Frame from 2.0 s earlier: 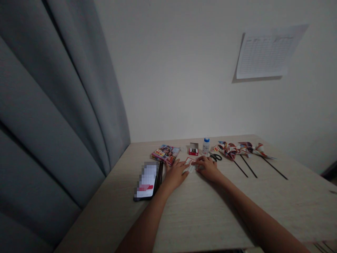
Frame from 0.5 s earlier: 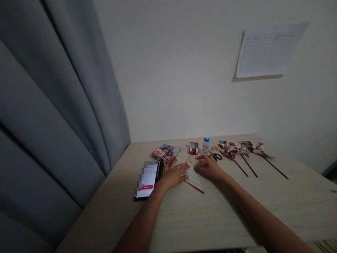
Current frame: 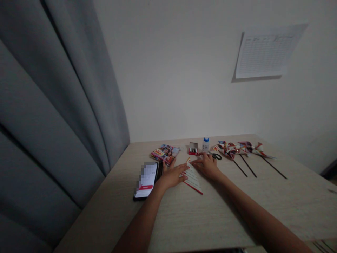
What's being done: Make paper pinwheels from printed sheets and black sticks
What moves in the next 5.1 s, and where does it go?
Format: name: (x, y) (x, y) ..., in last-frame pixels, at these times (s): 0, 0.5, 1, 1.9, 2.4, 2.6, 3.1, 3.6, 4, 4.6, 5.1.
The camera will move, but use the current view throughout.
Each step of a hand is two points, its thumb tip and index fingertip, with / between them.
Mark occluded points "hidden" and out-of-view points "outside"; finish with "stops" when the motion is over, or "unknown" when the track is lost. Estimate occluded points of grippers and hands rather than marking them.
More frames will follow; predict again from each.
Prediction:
printed paper square: (191, 176) (191, 176) (191, 176) (191, 176) (190, 173) (190, 172) (190, 172) (190, 172) (190, 170) (189, 167) (190, 167)
left hand: (187, 179)/(189, 168) (187, 179)/(189, 168) (187, 179)/(189, 168) (186, 179)/(189, 168) (185, 174)/(188, 165) (185, 172)/(189, 163) (185, 172)/(188, 163) (185, 172)/(188, 163) (185, 170)/(188, 161) stops
right hand: (194, 164)/(192, 163) (192, 161)/(190, 158) (192, 161)/(191, 158) (194, 169)/(194, 168) (194, 169)/(193, 168) (193, 167)/(192, 167) (194, 172)/(194, 170) (198, 180)/(195, 170) (198, 181)/(195, 173) (197, 181)/(194, 175) (199, 189)/(196, 181)

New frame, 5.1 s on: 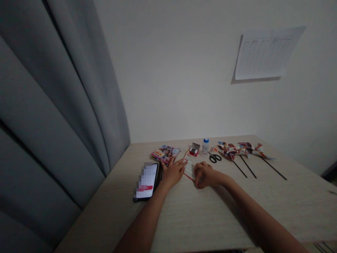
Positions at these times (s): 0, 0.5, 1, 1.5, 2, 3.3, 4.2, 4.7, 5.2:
left hand: (184, 168)/(188, 162) (184, 168)/(188, 163) (189, 173)/(188, 163) (190, 174)/(188, 162) (191, 176)/(188, 162) (191, 176)/(188, 162) (191, 176)/(188, 162) (191, 176)/(188, 162) (192, 183)/(190, 167)
right hand: (200, 190)/(196, 182) (192, 176)/(190, 174) (195, 180)/(192, 175) (194, 176)/(193, 172) (197, 185)/(193, 172) (195, 177)/(193, 171) (196, 180)/(192, 168) (198, 186)/(192, 168) (196, 168)/(195, 167)

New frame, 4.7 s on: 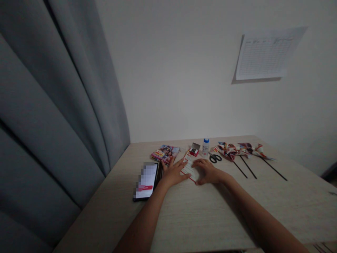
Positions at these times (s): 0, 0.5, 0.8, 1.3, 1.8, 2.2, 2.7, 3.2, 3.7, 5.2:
left hand: (191, 176)/(188, 162) (191, 183)/(190, 167) (192, 183)/(190, 167) (192, 183)/(190, 167) (191, 183)/(190, 167) (190, 179)/(188, 165) (189, 182)/(187, 168) (190, 177)/(187, 170) (191, 177)/(186, 168) (189, 171)/(187, 167)
right hand: (198, 187)/(192, 168) (196, 168)/(194, 167) (195, 169)/(195, 166) (196, 181)/(193, 167) (197, 193)/(193, 172) (195, 188)/(191, 168) (198, 178)/(195, 170) (198, 175)/(196, 169) (198, 172)/(196, 169) (198, 166)/(196, 168)

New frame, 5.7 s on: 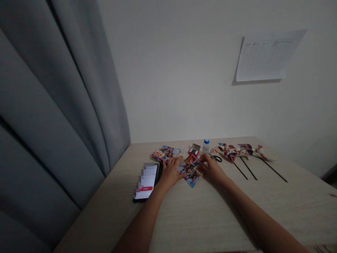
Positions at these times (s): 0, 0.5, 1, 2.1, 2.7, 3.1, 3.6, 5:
left hand: (184, 175)/(183, 158) (187, 180)/(188, 166) (188, 179)/(188, 169) (188, 182)/(189, 173) (189, 185)/(187, 172) (188, 191)/(188, 172) (190, 179)/(188, 173) (184, 169)/(185, 166)
right hand: (201, 163)/(199, 160) (200, 166)/(195, 161) (198, 168)/(194, 165) (198, 173)/(192, 166) (198, 180)/(193, 171) (197, 181)/(193, 169) (199, 186)/(194, 171) (197, 167)/(196, 168)

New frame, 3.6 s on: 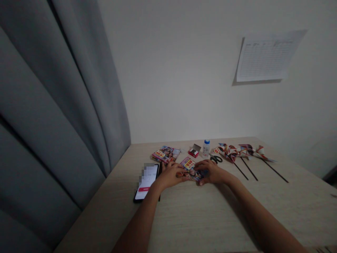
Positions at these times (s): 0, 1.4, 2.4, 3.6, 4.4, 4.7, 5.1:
left hand: (190, 179)/(188, 173) (184, 170)/(185, 166) (183, 168)/(185, 165) (184, 168)/(184, 165) (185, 169)/(184, 168) (185, 171)/(188, 165) (185, 170)/(188, 164)
right hand: (199, 187)/(194, 171) (197, 168)/(196, 168) stops

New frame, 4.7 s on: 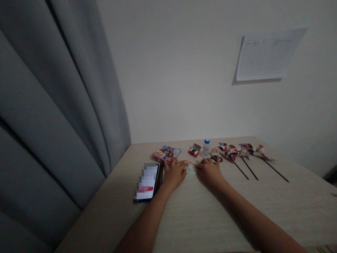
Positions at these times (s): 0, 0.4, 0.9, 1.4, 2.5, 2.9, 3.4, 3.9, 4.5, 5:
left hand: (186, 170)/(188, 164) (186, 170)/(188, 164) (188, 171)/(188, 164) (190, 174)/(188, 164) (190, 176)/(187, 164) (191, 176)/(188, 164) (191, 176)/(188, 164) (191, 176)/(188, 164) (191, 174)/(188, 168) (189, 176)/(188, 168)
right hand: (197, 169)/(196, 169) (197, 169)/(196, 168) (196, 169)/(196, 169) (192, 172)/(197, 167) (198, 172)/(200, 161) (202, 170)/(202, 161) (203, 170)/(203, 161) (205, 169)/(204, 160) (205, 166)/(206, 160) unknown

